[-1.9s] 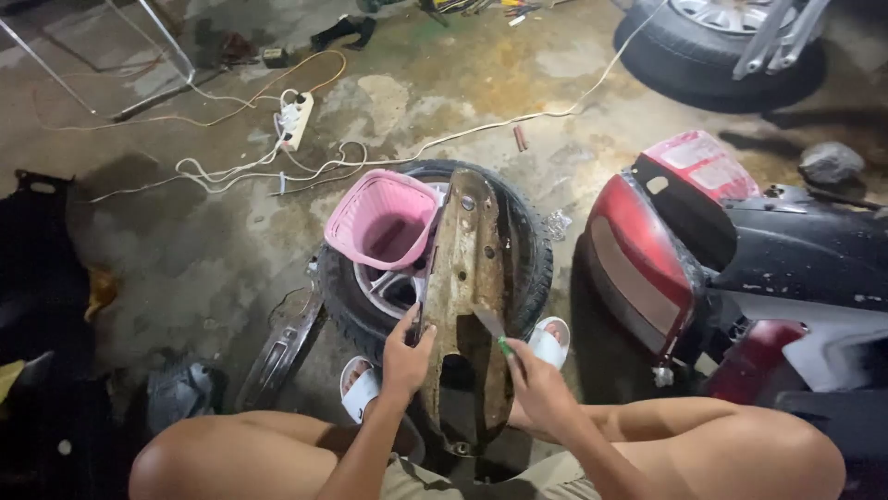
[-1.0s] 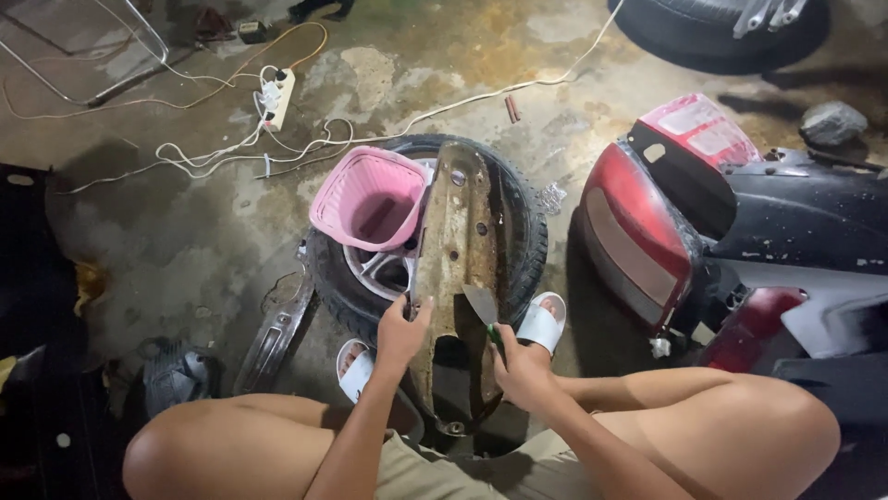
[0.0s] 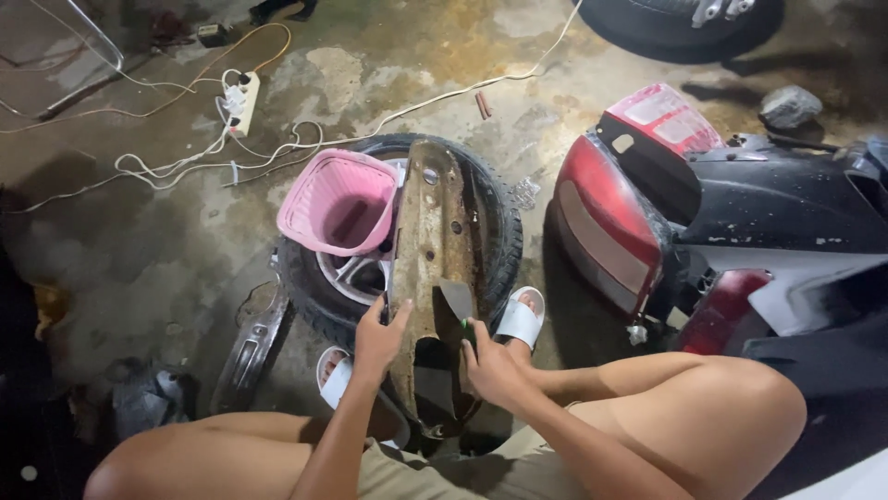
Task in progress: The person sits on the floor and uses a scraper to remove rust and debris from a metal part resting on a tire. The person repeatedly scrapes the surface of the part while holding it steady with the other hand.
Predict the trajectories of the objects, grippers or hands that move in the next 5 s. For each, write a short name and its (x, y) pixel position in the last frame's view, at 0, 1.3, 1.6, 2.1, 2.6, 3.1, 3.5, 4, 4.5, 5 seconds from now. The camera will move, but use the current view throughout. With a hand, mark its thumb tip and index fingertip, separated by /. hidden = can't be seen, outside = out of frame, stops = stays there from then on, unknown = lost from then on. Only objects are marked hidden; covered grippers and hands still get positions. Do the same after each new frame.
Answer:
green-handled scraper: (465, 318) (464, 317) (471, 316) (471, 309) (467, 317) (467, 301) (467, 292) (468, 295) (465, 291) (466, 278)
left hand: (411, 299)/(386, 296) (405, 302)/(386, 292) (398, 311)/(382, 297) (388, 314)/(377, 299) (389, 312)/(379, 296) (392, 306)/(378, 299) (400, 310)/(378, 300) (397, 314)/(377, 298) (391, 320)/(378, 296) (390, 322)/(378, 297)
right hand: (463, 341)/(470, 324) (461, 350)/(466, 325) (480, 349)/(481, 321) (472, 337)/(479, 323) (469, 334)/(477, 318) (472, 329)/(476, 315) (466, 323)/(473, 305) (468, 318)/(474, 303) (464, 316)/(472, 300) (462, 301)/(468, 283)

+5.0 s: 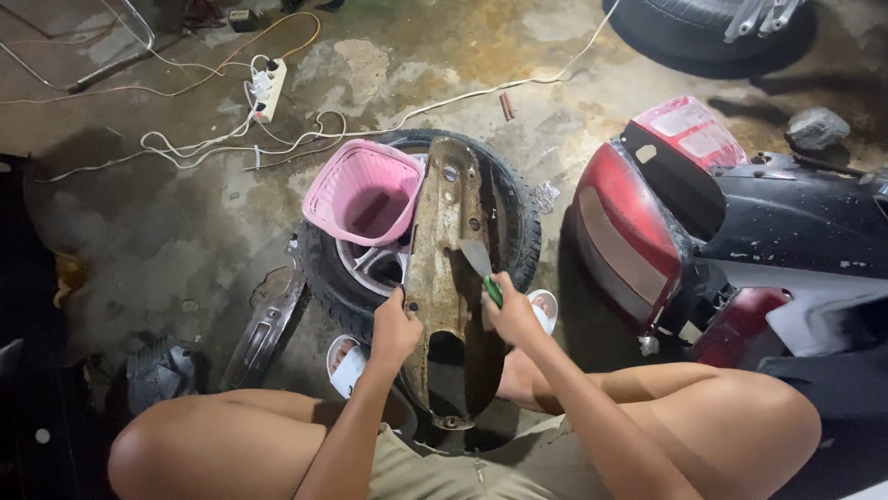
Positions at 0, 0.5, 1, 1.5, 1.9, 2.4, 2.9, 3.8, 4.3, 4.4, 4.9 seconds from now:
rusty metal part: (451, 275) (454, 276) (455, 273) (456, 272) (456, 271) (456, 275) (454, 273) (461, 274) (467, 272) (473, 271) (481, 267)
green-handled scraper: (486, 275) (480, 277) (481, 278) (485, 269) (484, 262) (485, 271) (484, 260) (486, 281) (494, 300) (497, 304) (493, 314)
left hand: (411, 313)/(399, 287) (411, 311)/(399, 285) (413, 312)/(400, 286) (412, 313)/(402, 288) (413, 314)/(403, 289) (413, 313)/(403, 289) (412, 313)/(401, 289) (420, 316)/(406, 292) (441, 309)/(424, 284) (445, 307)/(427, 280) (453, 300)/(437, 266)
right hand: (480, 298)/(487, 280) (476, 297)/(482, 283) (480, 297)/(485, 282) (480, 290)/(485, 274) (480, 284)/(485, 269) (482, 288)/(486, 271) (480, 276)/(485, 260) (485, 310)/(488, 282) (496, 333)/(497, 300) (498, 339)/(499, 303) (496, 362)/(500, 312)

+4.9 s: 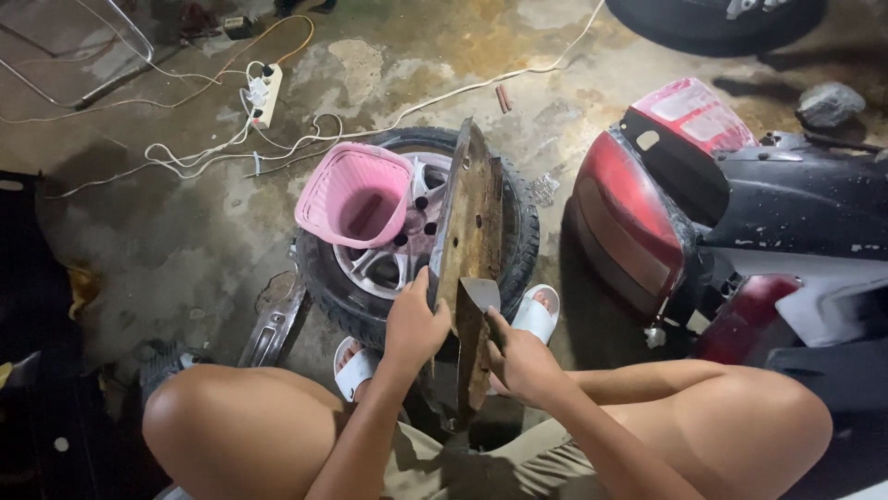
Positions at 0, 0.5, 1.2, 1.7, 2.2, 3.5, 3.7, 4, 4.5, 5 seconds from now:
green-handled scraper: (488, 312) (488, 321) (488, 310) (493, 316) (493, 302) (498, 269) (496, 273) (499, 245) (497, 250) (495, 255)
left hand: (442, 301)/(426, 267) (460, 292)/(434, 264) stops
right hand: (492, 361)/(495, 310) (505, 379)/(488, 323) (498, 354)/(488, 313) (489, 340)/(496, 304) (490, 353)/(496, 315) (492, 309)/(496, 274) (489, 306)/(490, 273) (502, 271)/(498, 255) (503, 271)/(492, 251) (500, 279)/(490, 259)

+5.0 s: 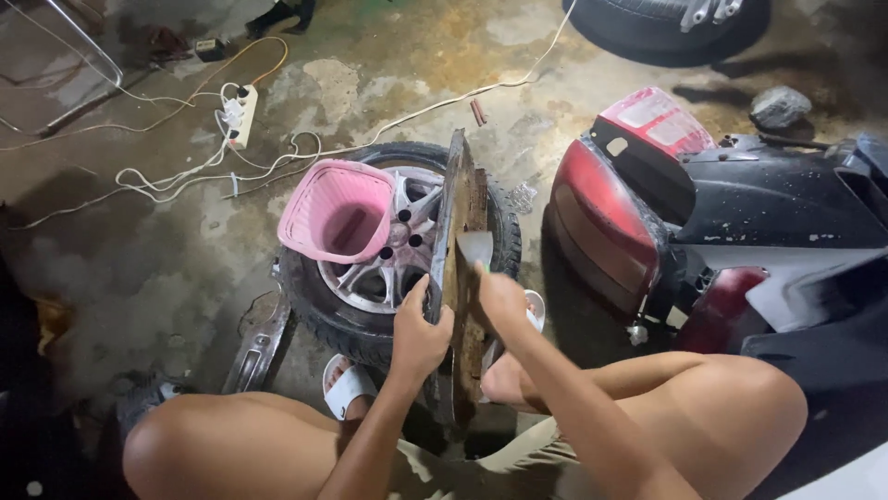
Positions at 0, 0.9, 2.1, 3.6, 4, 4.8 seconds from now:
green-handled scraper: (480, 264) (479, 231) (512, 290) (476, 246) (482, 239) (485, 249)
left hand: (444, 306)/(425, 274) (439, 309)/(421, 277) (439, 297)/(417, 277) (442, 288)/(422, 266) stops
right hand: (486, 287)/(475, 268) (480, 250)/(476, 244) (505, 274)/(501, 274) (473, 254)/(480, 252) (478, 245)/(486, 242) (483, 257)/(491, 252)

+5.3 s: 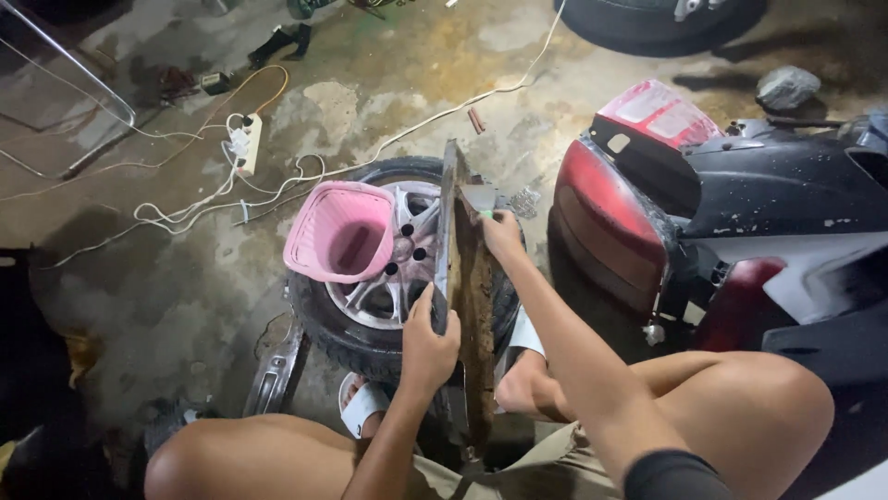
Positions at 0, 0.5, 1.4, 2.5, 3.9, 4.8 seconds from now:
green-handled scraper: (488, 211) (505, 289) (478, 305) stops
left hand: (452, 311)/(430, 282) (452, 304)/(430, 281) (423, 302)/(404, 300) (424, 305)/(404, 292) (428, 322)/(410, 293) (434, 318)/(412, 288)
right hand: (478, 221)/(489, 217) (502, 305)/(509, 291) (476, 331)/(492, 312) (477, 334)/(487, 308) (480, 334)/(481, 308) (481, 342)/(485, 315)

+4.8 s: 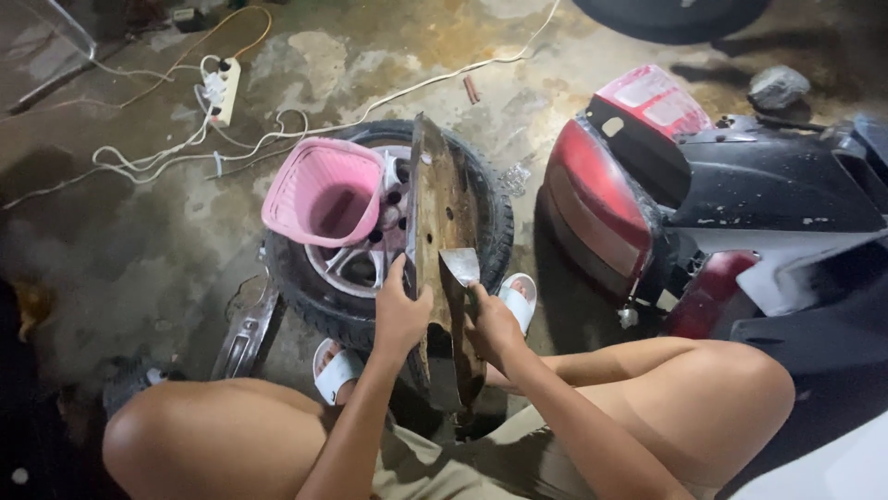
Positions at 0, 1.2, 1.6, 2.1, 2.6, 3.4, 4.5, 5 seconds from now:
green-handled scraper: (469, 282) (478, 279) (462, 274) (462, 278) (508, 280) (472, 310) (466, 289) (470, 303)
left hand: (423, 286)/(400, 254) (410, 286)/(395, 256) (401, 296)/(388, 261) (395, 296)/(383, 263) (395, 296)/(380, 264) (411, 280)/(393, 254) stops
right hand: (464, 314)/(470, 288) (477, 299)/(479, 277) (464, 302)/(465, 281) (461, 298)/(464, 281) (503, 266)/(498, 249) (478, 341)/(476, 312) (461, 314)/(462, 293) (475, 328)/(471, 305)

